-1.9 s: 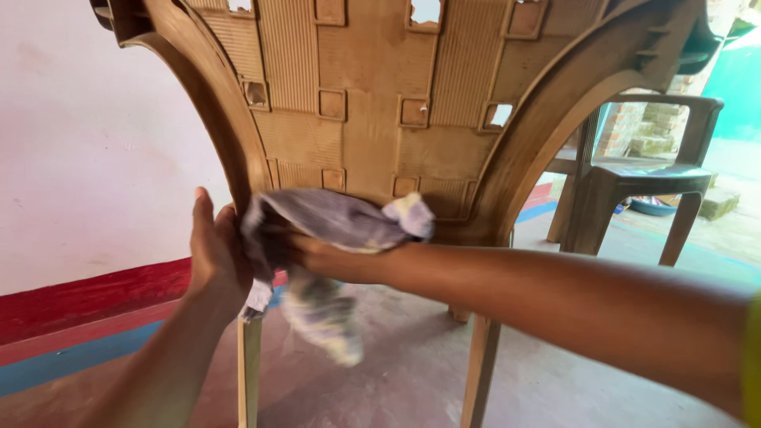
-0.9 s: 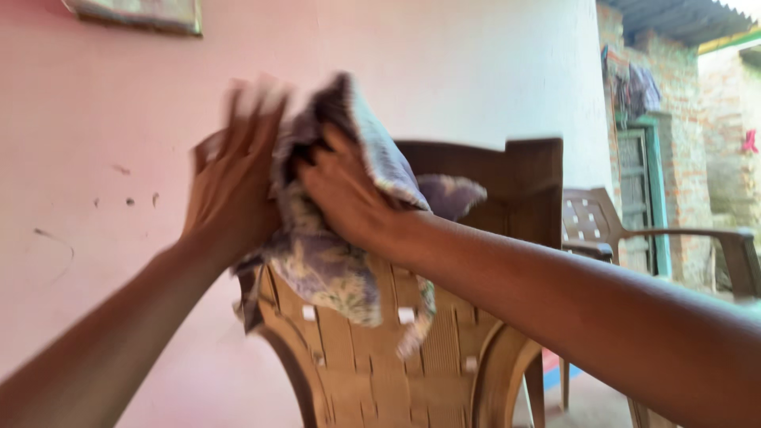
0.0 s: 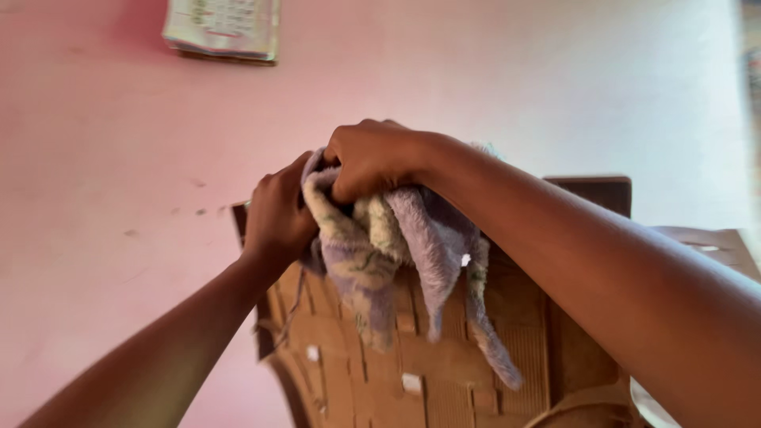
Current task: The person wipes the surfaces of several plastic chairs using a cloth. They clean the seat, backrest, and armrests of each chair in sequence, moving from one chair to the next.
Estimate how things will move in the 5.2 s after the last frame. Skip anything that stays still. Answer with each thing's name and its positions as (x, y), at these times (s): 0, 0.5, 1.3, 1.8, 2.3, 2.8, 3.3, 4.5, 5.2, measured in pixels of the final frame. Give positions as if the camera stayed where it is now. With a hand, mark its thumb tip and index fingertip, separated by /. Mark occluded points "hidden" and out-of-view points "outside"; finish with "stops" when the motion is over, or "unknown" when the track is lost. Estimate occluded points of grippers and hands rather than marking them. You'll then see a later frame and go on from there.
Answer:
purple floral cloth: (392, 232) (378, 221) (457, 393) outside outside outside outside outside outside
left hand: (337, 183)/(330, 161) (324, 180)/(322, 164) (404, 339)/(399, 333) outside outside outside outside outside outside
right hand: (348, 199)/(344, 188) (346, 191)/(340, 179) (451, 351)/(424, 314) outside outside outside outside outside outside

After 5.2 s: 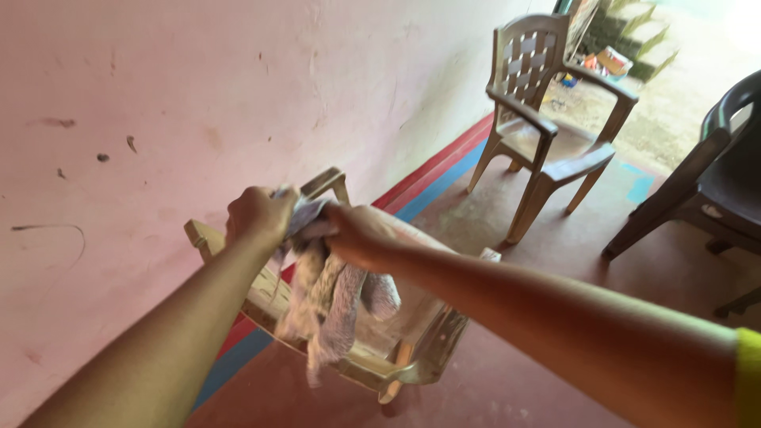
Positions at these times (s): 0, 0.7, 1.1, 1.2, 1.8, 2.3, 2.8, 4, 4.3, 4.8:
purple floral cloth: (327, 273) (347, 124) (280, 201) (280, 209) (301, 257) (355, 305) (323, 321) outside outside outside
tan woven-back plastic armchair: (363, 303) (363, 303) (363, 303) (363, 303) (363, 303) (363, 303) (277, 264) (222, 348) stops
left hand: (294, 191)/(277, 213) (293, 81)/(297, 82) (227, 144)/(211, 148) (215, 155)/(204, 156) (240, 220)/(232, 216) (335, 280)/(273, 320) (304, 309)/(295, 338) outside outside outside
right hand: (337, 238)/(325, 223) (358, 188)/(333, 168) (406, 168)/(350, 130) (415, 167)/(360, 136) (370, 170)/(308, 164) (380, 291)/(320, 283) (364, 317)/(292, 299) outside outside (265, 416)/(183, 408)

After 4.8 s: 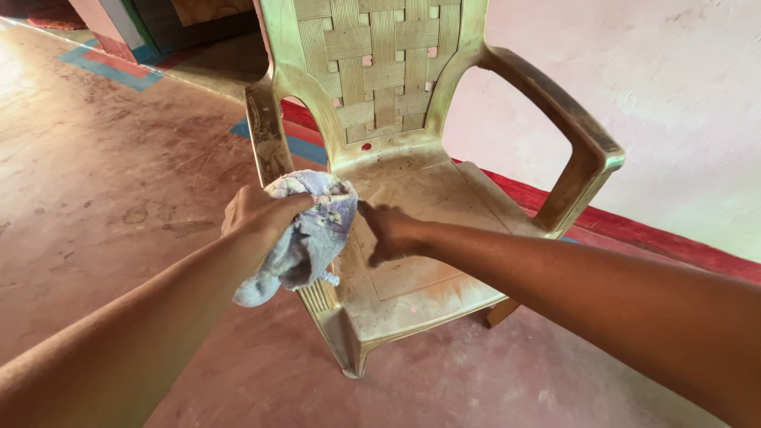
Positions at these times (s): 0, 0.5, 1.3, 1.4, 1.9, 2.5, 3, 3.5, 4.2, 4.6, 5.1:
purple floral cloth: (303, 232) (281, 250) (207, 163) (211, 159) (216, 175) (254, 202) (394, 227) (409, 238) (400, 234) (426, 235) (450, 220)
tan woven-back plastic armchair: (404, 190) (407, 181) (373, 168) (374, 168) (378, 181) (357, 166) (357, 166) (357, 166) (367, 169) (375, 160) (385, 155)
left hand: (309, 203)/(282, 215) (303, 189)/(292, 208) (246, 117)/(236, 135) (249, 116)/(237, 132) (247, 139)/(226, 138) (304, 182)/(309, 180) (421, 184)/(418, 187) (440, 187)/(430, 184) (479, 202)/(451, 194) (482, 188)/(457, 192) (497, 174)/(472, 182)
right hand: (367, 268)/(350, 196) (339, 273)/(331, 184) (355, 192)/(354, 127) (352, 195)/(353, 132) (350, 196)/(343, 134) (414, 191)/(387, 145) (469, 190)/(439, 171) (492, 205)/(458, 157) (480, 191)/(446, 184) (476, 174)/(452, 167) (466, 169)/(450, 162)

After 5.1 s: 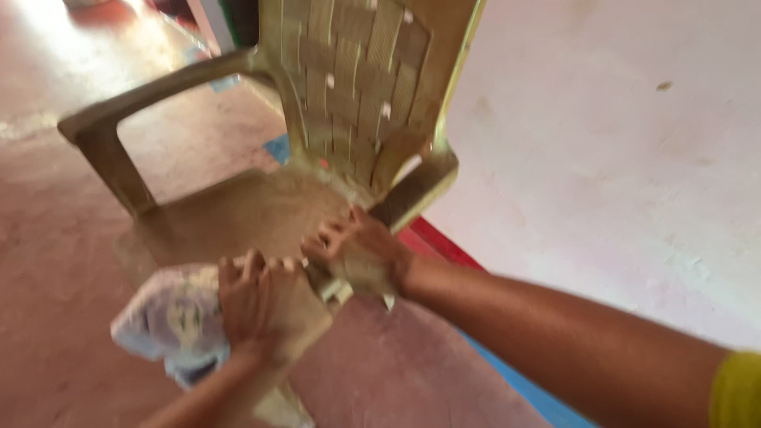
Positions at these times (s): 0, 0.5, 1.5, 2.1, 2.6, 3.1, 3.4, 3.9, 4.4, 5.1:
purple floral cloth: (178, 321) (171, 314) (196, 314) (185, 316) (158, 397) (238, 416) (203, 374) (148, 311) (139, 288) (132, 198)
left hand: (341, 289)/(299, 282) (329, 302)/(296, 291) (336, 302)/(308, 277) (351, 309)/(299, 290) (293, 339)/(257, 303) (344, 339)/(306, 293) (298, 278)/(279, 259) (239, 243)/(238, 218) (226, 239)/(226, 223) (190, 140)/(203, 125)
right hand: (330, 262)/(305, 242) (342, 262)/(311, 245) (370, 278)/(323, 251) (367, 287)/(335, 230) (355, 249)/(317, 225) (394, 236)/(357, 222) (391, 259)/(363, 230) (416, 282)/(389, 240) (430, 265)/(423, 220) (327, 242)/(331, 196)

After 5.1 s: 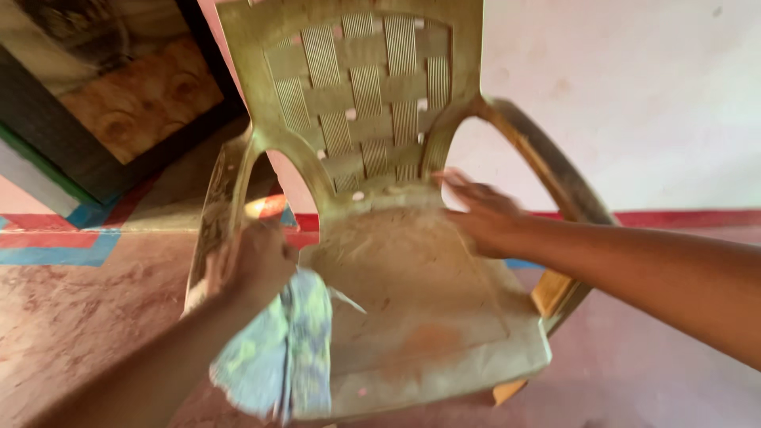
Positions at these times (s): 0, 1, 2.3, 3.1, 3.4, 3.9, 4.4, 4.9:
purple floral cloth: (279, 345) (210, 302) (310, 341) (324, 330) (330, 356) outside hidden hidden
tan woven-back plastic armchair: (386, 238) (386, 238) (339, 241) (386, 261) hidden hidden hidden hidden
left hand: (290, 250)/(283, 231) (248, 232)/(224, 222) (377, 329)/(375, 267) (381, 328)/(377, 288) (380, 278)/(356, 282) (318, 285)/(320, 283) unknown
right hand: (470, 232)/(435, 202) (150, 289)/(233, 243) (406, 371)/(391, 289) (415, 353)/(395, 285) (430, 344)/(417, 276) (614, 347)/(399, 172) unknown

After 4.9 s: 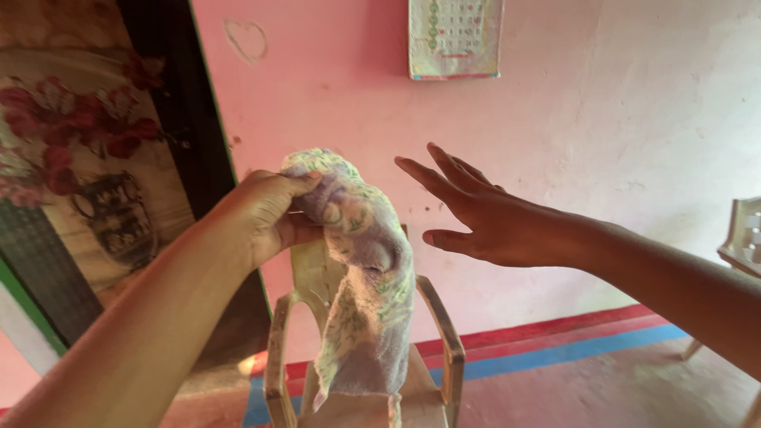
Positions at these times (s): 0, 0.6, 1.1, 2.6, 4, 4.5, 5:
purple floral cloth: (363, 267) (359, 283) (449, 278) outside outside outside outside
left hand: (315, 169)/(329, 180) (314, 174)/(327, 186) (423, 259)/(410, 215) (709, 221)/(717, 229) outside outside (671, 346)/(662, 342)
right hand: (419, 241)/(396, 155) (382, 278)/(355, 187) (457, 271)/(455, 207) outside outside outside (724, 361)/(711, 342)

